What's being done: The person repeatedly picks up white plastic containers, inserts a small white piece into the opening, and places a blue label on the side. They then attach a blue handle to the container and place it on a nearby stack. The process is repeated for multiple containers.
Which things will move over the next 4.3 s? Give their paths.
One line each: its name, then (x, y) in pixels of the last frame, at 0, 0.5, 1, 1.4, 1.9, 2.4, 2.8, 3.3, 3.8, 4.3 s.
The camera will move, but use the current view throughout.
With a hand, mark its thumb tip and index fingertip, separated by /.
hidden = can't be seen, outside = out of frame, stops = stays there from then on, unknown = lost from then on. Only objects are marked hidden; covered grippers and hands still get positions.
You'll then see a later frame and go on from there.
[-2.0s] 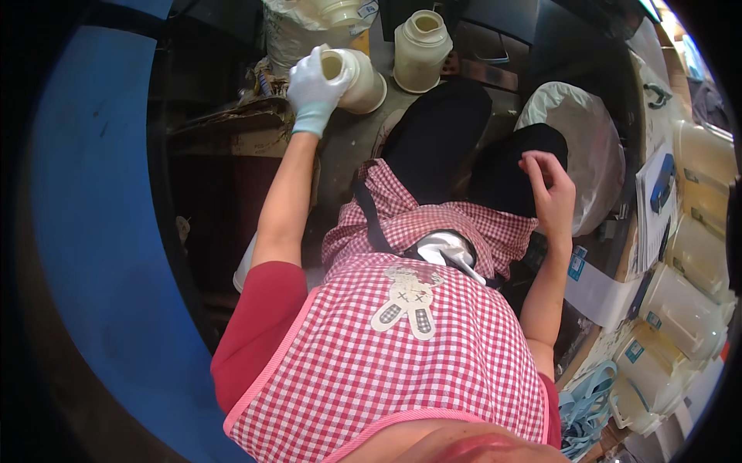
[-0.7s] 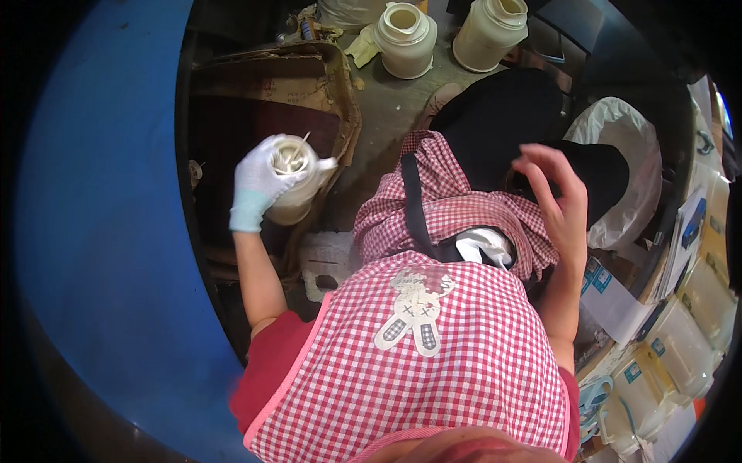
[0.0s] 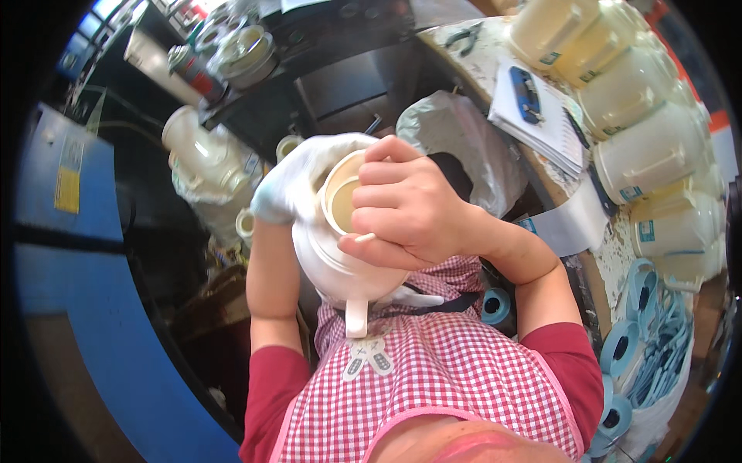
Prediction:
white plastic jug shell: (348, 245) (310, 231) (240, 260) (267, 241) (329, 218) (327, 228) (335, 228) (332, 223) (253, 222) (356, 220)
small white gasket ring: hidden hidden hidden (452, 166) (428, 144) (332, 214) hidden hidden hidden hidden
left hand: (351, 226)/(382, 150) (297, 206)/(289, 137) (224, 234)/(186, 209) (282, 222)/(238, 187) (352, 230)/(318, 181) (358, 232)/(331, 183) (363, 231)/(340, 183) (364, 235)/(333, 182) (303, 211)/(280, 180) (359, 121)/(359, 127)
right hand: (347, 244)/(372, 231) outside (455, 177)/(455, 178) (442, 169)/(448, 170) (426, 176)/(424, 161) (354, 232)/(330, 213) (366, 240)/(343, 224) (355, 236)/(340, 230) (426, 268)/(421, 237) (544, 233)/(568, 209)

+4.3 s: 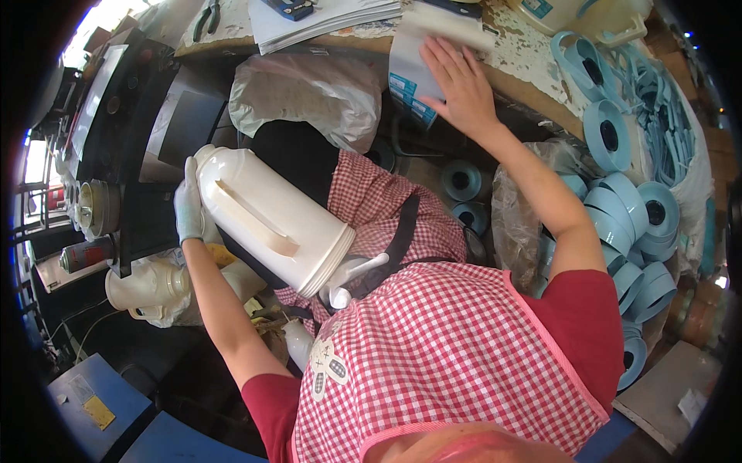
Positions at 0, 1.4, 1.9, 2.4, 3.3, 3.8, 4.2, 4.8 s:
strip of blue labels: (427, 67) (441, 74) (449, 70) (447, 67) (429, 84) stops
dark blue flat tool: (454, 7) outside (449, 12) (459, 12) stops
blue barcode label: hidden hidden hidden hidden (320, 234) (317, 236) (290, 235) hidden
left hand: (195, 158)/(204, 158) (418, 12)/(420, 3) (431, 42)/(423, 30) (224, 172)/(234, 182) (205, 185)/(219, 175) (202, 187)/(212, 169) (215, 183)/(232, 184) (177, 155)/(180, 170)
right hand: (426, 88)/(424, 48) outside (460, 26)/(467, 14) (445, 42)/(449, 34) (321, 233)/(319, 216) (316, 237)/(318, 218) (267, 269)/(268, 226) outside

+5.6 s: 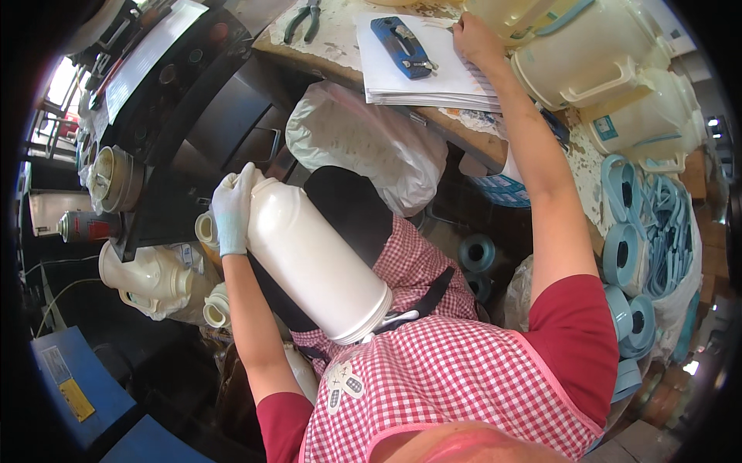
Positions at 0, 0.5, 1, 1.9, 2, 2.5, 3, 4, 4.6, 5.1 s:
white plastic jug shell: (315, 260) (305, 262) (312, 265) (238, 322) (209, 338) (265, 411) (246, 382) (232, 400) stops
white plastic jug shell: (300, 372) (300, 372) (300, 372) (300, 372) (300, 372) (300, 372) (300, 372) (268, 403) (269, 389) (316, 374)
white plastic sprue: hidden hidden hidden hidden (278, 350) (278, 350) (278, 350) (254, 417) (266, 363) (308, 114)
thin clear logo sticker: hidden (298, 226) (292, 236) (233, 360) (219, 386) (265, 412) hidden hidden hidden hidden
left hand: (249, 166)/(249, 189) (256, 248)/(266, 238) (283, 246)/(272, 256) (167, 394)/(153, 372) (212, 434)/(200, 409) (268, 453)/(278, 458) (252, 378)/(230, 398) (274, 409)/(253, 413) (268, 360)/(222, 250) (329, 338)/(285, 253)
right hand: (454, 23)/(461, 26) (309, 217)/(323, 208) (303, 228)/(324, 206) (434, 119)/(425, 106) (407, 136)/(398, 127) (324, 184)/(319, 178) (320, 209)/(316, 202) (299, 272)/(286, 261) (281, 367)/(253, 366) (340, 11)/(310, 53)

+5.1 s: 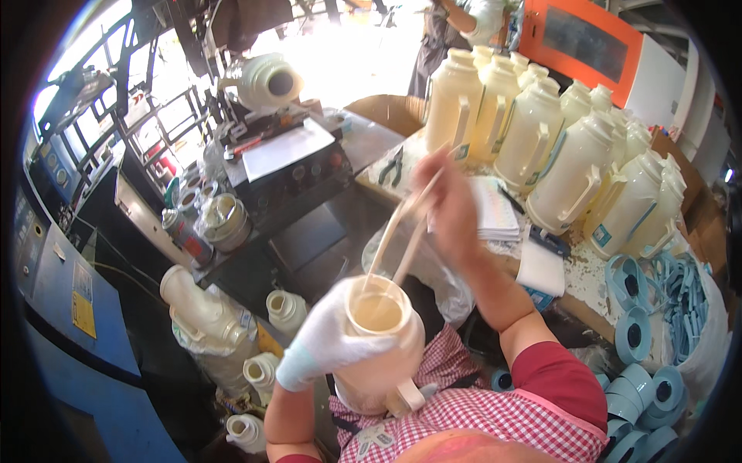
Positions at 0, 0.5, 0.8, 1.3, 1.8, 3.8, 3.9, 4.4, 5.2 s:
white plastic jug shell: (380, 351) (282, 366) (276, 385) (276, 367) (299, 338) (356, 347) (356, 347) (367, 349) (363, 347)
strip of blue labels: (540, 275) (540, 275) (540, 275) (540, 275) (540, 275) (538, 286) (537, 287) (525, 287) (525, 287)
blue barcode label: hidden hidden hidden hidden hidden (543, 297) (542, 298) (433, 372) (398, 376)
left hand: (392, 339)/(379, 284) (234, 370)/(219, 324) (220, 387)/(207, 346) (229, 367)/(215, 330) (319, 333)/(278, 308) (322, 263)/(338, 266) (322, 263)/(338, 266) (334, 264)/(345, 269) (320, 269)/(334, 269)
right hand: (432, 168)/(416, 185) (409, 117)/(394, 127) (424, 282)/(420, 280) (416, 275)/(420, 272) (411, 263)/(413, 259) (554, 297)/(558, 291) (554, 298)/(556, 292) (435, 368)/(438, 355) (404, 367)/(406, 358)

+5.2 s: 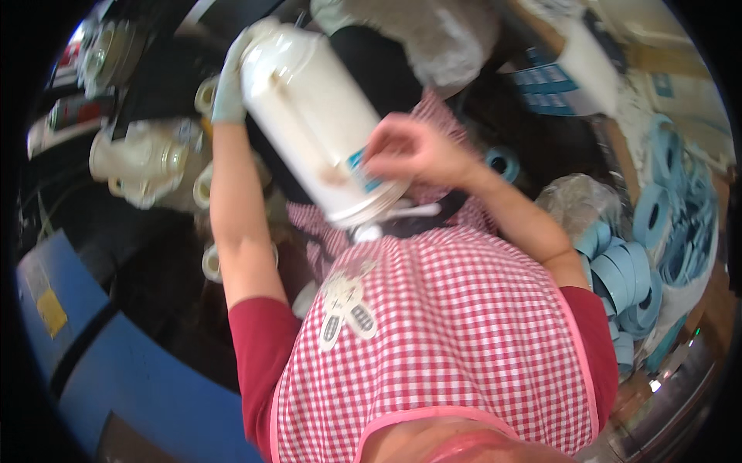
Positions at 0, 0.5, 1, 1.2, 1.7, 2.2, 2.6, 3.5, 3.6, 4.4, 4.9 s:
white plastic jug shell: (322, 122) (296, 122) (317, 135) (321, 134) (323, 114) (329, 114) (320, 118) (253, 318) (239, 314) (217, 305) (217, 305)
white plastic jug shell: hidden hidden hidden hidden hidden hidden hidden (303, 329) (303, 329) (275, 323) (279, 151)
left hand: (243, 41)/(265, 33) (203, 25)/(217, 37) (263, 28)/(261, 51) (267, 27)/(264, 51) (239, 65)/(244, 66) (291, 93)/(280, 102) (222, 77)/(212, 75) (243, 313)/(238, 328) (234, 309)/(230, 321) (310, 308)/(306, 309) (255, 202)/(257, 179)
right hand: (374, 159)/(377, 141) outside outside outside outside (316, 76)/(340, 65) outside (314, 48)/(305, 46) (325, 52)/(317, 49) (328, 98)/(320, 95) (391, 98)/outside

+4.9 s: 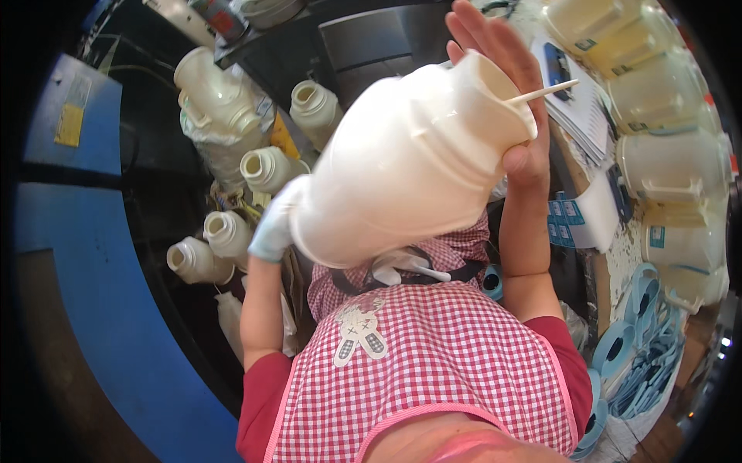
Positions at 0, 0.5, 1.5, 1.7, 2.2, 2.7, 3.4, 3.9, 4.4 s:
white plastic jug shell: (406, 162) (474, 154) (269, 159) (275, 140) (337, 106) (345, 129) (391, 124) (447, 157) (377, 134)
white plastic sprue: (540, 93) (474, 164) hidden hidden hidden hidden hidden hidden hidden
small white gasket ring: hidden hidden hidden hidden (452, 121) (414, 109) hidden hidden hidden
left hand: (304, 197)/(314, 183) (430, 124)/(445, 85) (166, 166)/(168, 154) (166, 148)/(164, 124) (349, 154)/(307, 95) (373, 162)/(350, 101) (386, 175)/(375, 112) (417, 184)/(421, 129) (348, 154)/(329, 72)
right hand: (500, 168)/(482, 21) (440, 169)/(464, 152) (454, 123)/(454, 122) (450, 124)/(452, 122) (466, 128)/(464, 118) (410, 137)/(404, 101) (379, 173)/(372, 169) (403, 184)/(396, 169) (503, 217)/(519, 203)

